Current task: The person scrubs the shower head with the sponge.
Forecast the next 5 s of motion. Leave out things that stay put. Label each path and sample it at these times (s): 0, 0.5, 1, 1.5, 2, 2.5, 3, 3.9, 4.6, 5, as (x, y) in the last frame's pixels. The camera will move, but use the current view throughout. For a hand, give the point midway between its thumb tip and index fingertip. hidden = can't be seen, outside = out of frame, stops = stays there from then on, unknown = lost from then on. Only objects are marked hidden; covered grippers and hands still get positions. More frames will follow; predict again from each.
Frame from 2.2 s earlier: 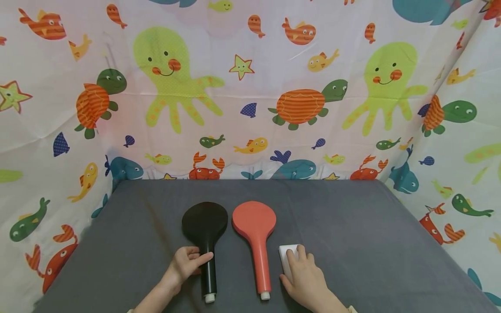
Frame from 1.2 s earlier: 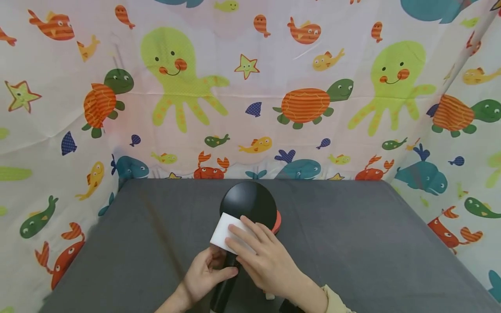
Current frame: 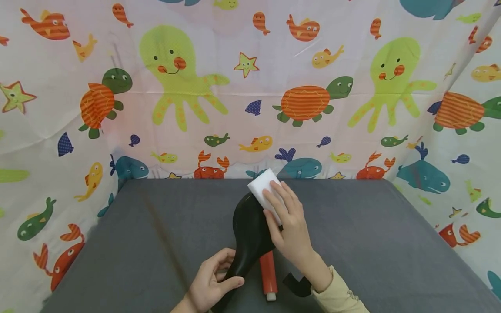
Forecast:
black shower head: (249, 243) (251, 218) (245, 233) (245, 233) (239, 229) (236, 238) (235, 238) (235, 241) (238, 239) (247, 248)
white sponge: (266, 192) (237, 235) (267, 203) (266, 199) (243, 231) (264, 206) (241, 239) (258, 227) (272, 221) (286, 200)
left hand: (246, 264) (243, 259) (244, 258) (244, 257) (240, 256) (236, 257) (235, 257) (236, 261) (238, 261) (240, 268)
right hand: (262, 207) (244, 246) (267, 217) (267, 213) (248, 245) (264, 221) (247, 249) (262, 237) (277, 223) (290, 199)

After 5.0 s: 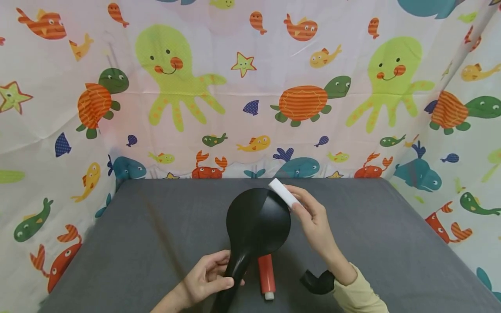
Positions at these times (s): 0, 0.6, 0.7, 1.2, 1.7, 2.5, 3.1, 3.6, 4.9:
black shower head: (247, 245) (235, 236) (237, 238) (239, 239) (243, 241) (242, 251) (242, 242) (236, 247) (242, 242)
white sponge: (286, 197) (285, 221) (286, 215) (287, 202) (287, 201) (270, 211) (289, 207) (243, 233) (294, 202)
left hand: (241, 264) (234, 253) (235, 255) (235, 255) (233, 255) (237, 256) (232, 252) stops
right hand: (290, 195) (287, 212) (289, 207) (290, 204) (289, 202) (275, 219) (289, 206) (249, 244) (294, 199)

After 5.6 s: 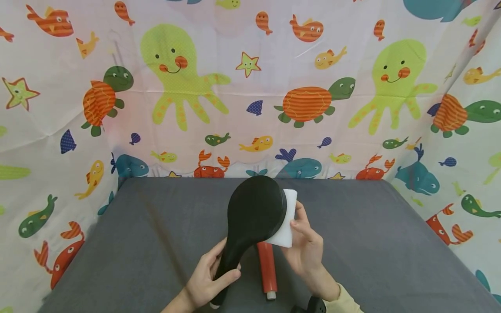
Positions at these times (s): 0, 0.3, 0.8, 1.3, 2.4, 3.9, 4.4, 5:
black shower head: (243, 235) (243, 237) (246, 248) (242, 240) (244, 247) (238, 236) (219, 223) (214, 222)
white sponge: (286, 220) (273, 218) (242, 223) (264, 221) (247, 231) (248, 242) (240, 277) (231, 266)
left hand: (239, 249) (246, 259) (251, 272) (244, 258) (249, 263) (243, 256) (226, 238) (220, 233)
right hand: (291, 210) (274, 214) (247, 233) (264, 227) (251, 239) (251, 245) (242, 278) (236, 272)

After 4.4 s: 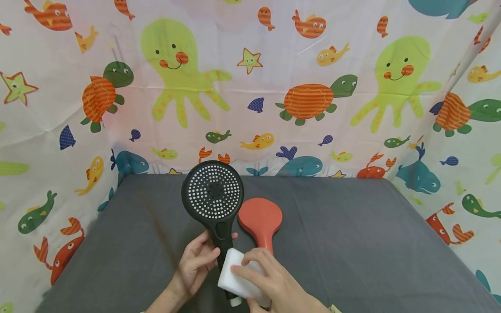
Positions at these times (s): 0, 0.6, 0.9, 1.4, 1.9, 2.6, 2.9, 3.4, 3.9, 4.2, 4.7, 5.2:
black shower head: (218, 221) (214, 220) (214, 223) (216, 223) (226, 231) (220, 229) (230, 236) (212, 226) (212, 226) (222, 230) (217, 226) (221, 234)
white sponge: (239, 275) (230, 264) (227, 280) (232, 266) (248, 243) (242, 273) (255, 234) (237, 274) (233, 262) (238, 232) (220, 299) (234, 227)
left hand: (225, 236) (219, 231) (223, 235) (222, 237) (231, 243) (228, 240) (235, 247) (222, 232) (224, 232) (232, 241) (224, 233) (231, 246)
right hand: (240, 276) (234, 270) (232, 282) (236, 267) (249, 236) (241, 265) (254, 231) (235, 279) (232, 266) (238, 237) (222, 308) (231, 239)

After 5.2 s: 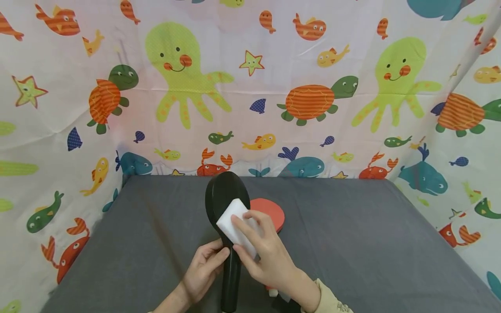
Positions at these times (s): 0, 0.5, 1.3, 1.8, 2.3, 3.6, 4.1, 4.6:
black shower head: (225, 233) (217, 224) (213, 221) (227, 230) (218, 225) (228, 232) (227, 229) (220, 223)
white sponge: (238, 225) (224, 292) (233, 289) (240, 227) (231, 286) (252, 241) (249, 259) (239, 266)
left hand: (235, 245) (225, 229) (221, 226) (233, 247) (226, 231) (230, 246) (228, 242) (222, 234)
right hand: (235, 237) (225, 300) (235, 296) (239, 240) (233, 291) (253, 234) (250, 249) (239, 259)

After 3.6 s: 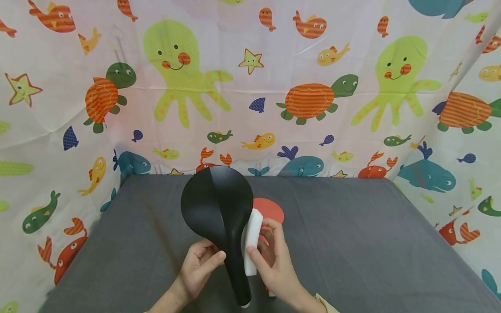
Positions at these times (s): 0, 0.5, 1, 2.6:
black shower head: (228, 232) (226, 229) (219, 224) (213, 235)
white sponge: (252, 242) (248, 259) (239, 267) (296, 260)
left hand: (229, 247) (228, 243) (221, 235) (216, 238)
right hand: (253, 235) (250, 250) (239, 259) (292, 259)

